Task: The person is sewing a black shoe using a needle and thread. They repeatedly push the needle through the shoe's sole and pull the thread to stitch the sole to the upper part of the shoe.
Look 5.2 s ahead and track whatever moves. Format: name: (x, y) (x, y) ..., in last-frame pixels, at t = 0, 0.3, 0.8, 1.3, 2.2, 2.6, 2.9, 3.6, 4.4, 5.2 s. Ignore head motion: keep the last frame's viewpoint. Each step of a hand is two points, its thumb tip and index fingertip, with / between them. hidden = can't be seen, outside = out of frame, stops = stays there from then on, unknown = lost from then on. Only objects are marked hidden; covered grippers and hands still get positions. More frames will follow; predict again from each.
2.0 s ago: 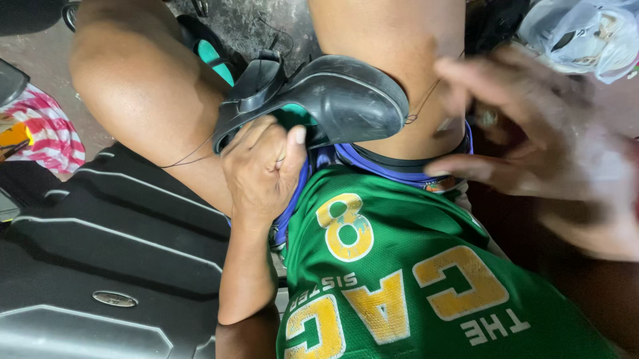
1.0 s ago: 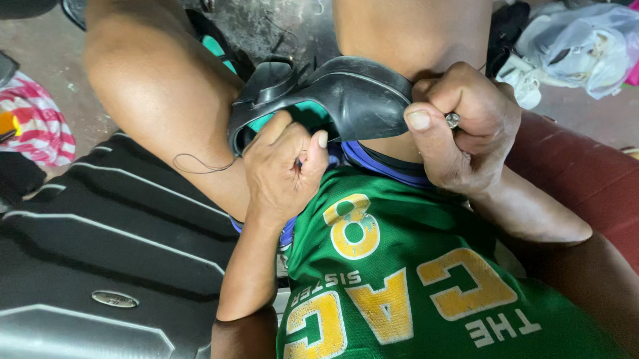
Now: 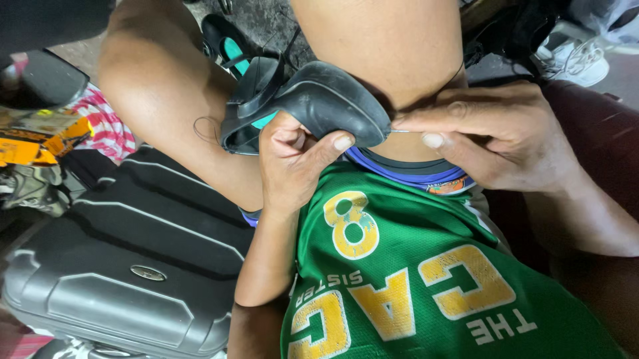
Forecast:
black strap shoe with teal insole: (305, 100) (304, 100) (301, 101) (295, 100) (295, 106) (324, 105) (351, 88) (379, 82) (369, 85) (293, 107)
brass-handled sewing awl: (411, 131) (400, 130) (390, 130) (391, 129) (389, 121) (475, 105) (528, 78) (593, 67) (575, 66) (413, 110)
black sewing thread: (454, 76) (454, 76) (454, 76) (454, 76) (193, 138) (225, 179) (212, 169) (206, 176) (222, 170) (402, 119)
left hand: (349, 139)/(343, 125) (347, 140)/(340, 124) (353, 144)/(341, 123) (365, 146)/(342, 128) (301, 143)/(295, 146) (197, 198)/(199, 208) (295, 176)/(260, 156) (287, 171)/(260, 163) (272, 170)/(254, 177) (309, 133)/(309, 133)
right hand: (424, 134)/(402, 121) (424, 135)/(400, 121) (433, 137)/(397, 119) (438, 129)/(402, 111) (409, 120)/(413, 115) (447, 121)/(438, 106) (506, 92)/(500, 77) (557, 74)/(538, 71) (574, 59)/(531, 78) (426, 103)/(421, 101)

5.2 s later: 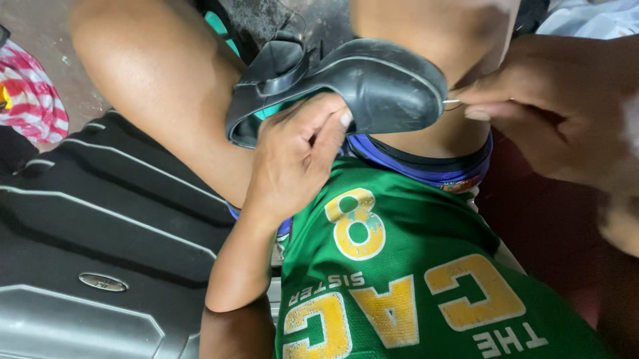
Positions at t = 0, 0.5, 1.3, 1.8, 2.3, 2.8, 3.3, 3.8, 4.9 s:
black strap shoe with teal insole: (334, 85) (339, 80) (338, 83) (340, 81) (340, 80) (348, 85) (325, 106) stops
brass-handled sewing awl: (459, 102) (444, 107) (440, 112) (445, 106) (478, 95) (501, 101) (521, 106) (550, 108) hidden
black sewing thread: (451, 109) hidden hidden hidden (465, 87) (454, 106) (484, 97) (467, 122) (475, 43)
left hand: (345, 115)/(343, 116) (355, 122)/(355, 120) (358, 124)/(354, 128) (353, 123)/(348, 123) (351, 119)/(340, 125) (333, 147)/(331, 128) (464, 123)/(481, 101) (451, 145)/(460, 62) (484, 159)/(478, 88)
right hand: (475, 96)/(469, 94) (450, 112)/(457, 102) (449, 118)/(460, 104) (455, 120)/(468, 100) (464, 107)/(531, 94) (498, 140)/(531, 124) (491, 139)/(540, 120) (487, 138)/(491, 126) (511, 127)/(505, 110)

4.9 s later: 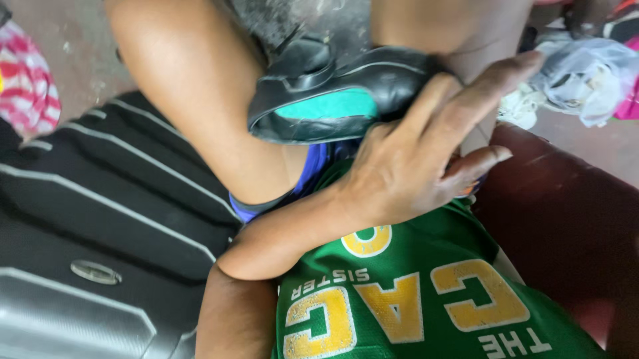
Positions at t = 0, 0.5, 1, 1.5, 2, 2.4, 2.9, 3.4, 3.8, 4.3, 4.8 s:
black strap shoe with teal insole: (344, 95) (344, 95) (367, 97) (363, 97) (363, 92) (364, 89) (353, 84) (352, 80) (344, 81) (355, 78) (350, 83)
brass-handled sewing awl: hidden (508, 114) (533, 109) (497, 116) (498, 105) (499, 104) (528, 136) (499, 110) (489, 120) (503, 117) (516, 115)
black sewing thread: (479, 50) (473, 88) (477, 112) (479, 121) (217, 119) (222, 124) (460, 108) (448, 117) (475, 69) (224, 117) (464, 109)
left hand: (485, 158)/(491, 81) (485, 147)/(470, 53) (343, 86)/(343, 64) (258, 123)/(234, 159) (144, 134)/(145, 142) (373, 116)/(350, 109) (349, 108)/(314, 139) (323, 116)/(308, 128) (354, 122)/(346, 120) (384, 126)/(367, 122) (382, 155)/(374, 135)
right hand: (510, 130)/(505, 113) (539, 121)/(531, 96) (496, 146)/(523, 86) (432, 133)/(467, 80) (433, 123)/(473, 72) (436, 122)/(478, 65) (473, 180)/(485, 70) (459, 127)/(477, 115) (462, 114)/(464, 122) (497, 81)/(487, 96) (555, 111)/(541, 90)

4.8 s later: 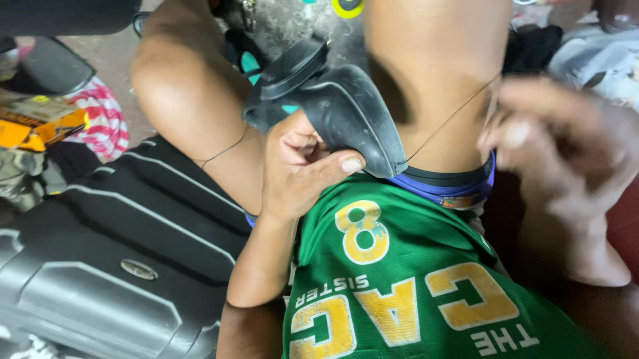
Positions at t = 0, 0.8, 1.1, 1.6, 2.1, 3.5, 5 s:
black strap shoe with teal insole: (324, 102) (324, 91) (322, 88) (316, 83) (315, 85) (343, 87) (318, 92)
brass-handled sewing awl: (493, 120) (401, 154) (400, 150) (413, 131) (410, 132) (503, 111) (413, 129)
black sewing thread: (449, 118) (449, 100) (449, 100) (449, 100) (449, 100) (225, 140) (468, 87)
left hand: (358, 162)/(354, 145) (355, 150)/(351, 123) (358, 146)/(351, 122) (387, 145)/(355, 116) (393, 143)/(349, 120) (295, 160)/(267, 142) (341, 131)/(330, 137)
right hand: (529, 114)/(514, 95) (425, 159)/(404, 141) (428, 157)/(405, 138) (459, 142)/(424, 121) (437, 133)/(415, 123) (454, 117)/(455, 109) (421, 140)/(441, 130)

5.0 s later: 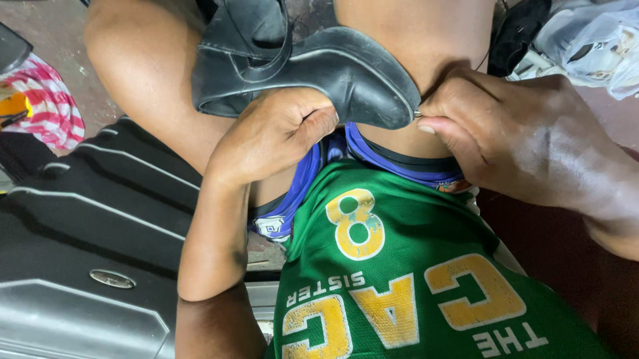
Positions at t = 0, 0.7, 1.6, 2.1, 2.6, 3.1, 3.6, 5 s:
black strap shoe with teal insole: (305, 70) (313, 65) (318, 69) (305, 67) (302, 74) stops
brass-handled sewing awl: (419, 114) (423, 112) (495, 97) (528, 90) (511, 118) (523, 117) (518, 109) hidden
black sewing thread: (481, 62) (484, 56) (463, 81) (450, 93) (451, 92) (473, 89) (449, 119) hidden
left hand: (335, 117)/(322, 123) (336, 114)/(326, 124) (337, 105)/(329, 120) (346, 118)/(339, 105) (454, 151)/(457, 115) (455, 137)/(454, 123) (408, 136)/(418, 67) (414, 151)/(388, 89)
right hand: (428, 127)/(452, 115) (430, 121)/(449, 117) (465, 115)/(548, 91) (467, 121)/(523, 112) (477, 141)/(532, 136) (468, 135)/(528, 117) (478, 135)/(480, 122) (494, 119)/(477, 95)

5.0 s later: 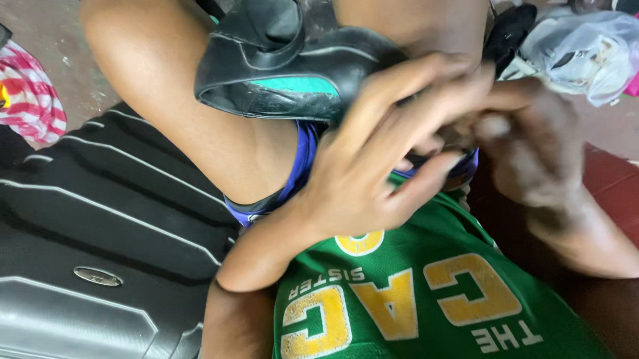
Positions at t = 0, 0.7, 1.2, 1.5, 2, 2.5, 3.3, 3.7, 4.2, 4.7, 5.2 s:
black strap shoe with teal insole: (305, 72) (335, 70) (340, 73) (333, 70) (329, 70) (310, 76) (309, 74) (313, 74) (306, 74) (304, 59) (297, 57)
brass-handled sewing awl: hidden (481, 106) (489, 112) (476, 107) (474, 116) (510, 136) (484, 125) (514, 100) (550, 72) (393, 142) (389, 137)
black sewing thread: hidden (460, 117) (204, 122) (196, 113) (199, 104) (446, 114) (472, 68) (490, 65) (444, 111) (437, 79) (437, 79)
left hand: (421, 151)/(399, 86) (292, 133)/(284, 144) (77, 178)/(97, 220) (118, 141)/(104, 140) (324, 116)/(322, 111) (327, 102)/(285, 133) (339, 117)/(313, 120) (342, 108)/(325, 112) (353, 144)/(353, 96) (342, 137)/(345, 87) (347, 134)/(344, 89)
right hand: (499, 123)/(482, 98) (414, 128)/(452, 66) (420, 125)/(461, 74) (413, 129)/(449, 72) (407, 132)/(439, 76) (445, 182)/(471, 80) (458, 118)/(456, 131) (469, 80)/(461, 103) (580, 28)/(547, 31) (419, 147)/(402, 126) (420, 145)/(399, 124)

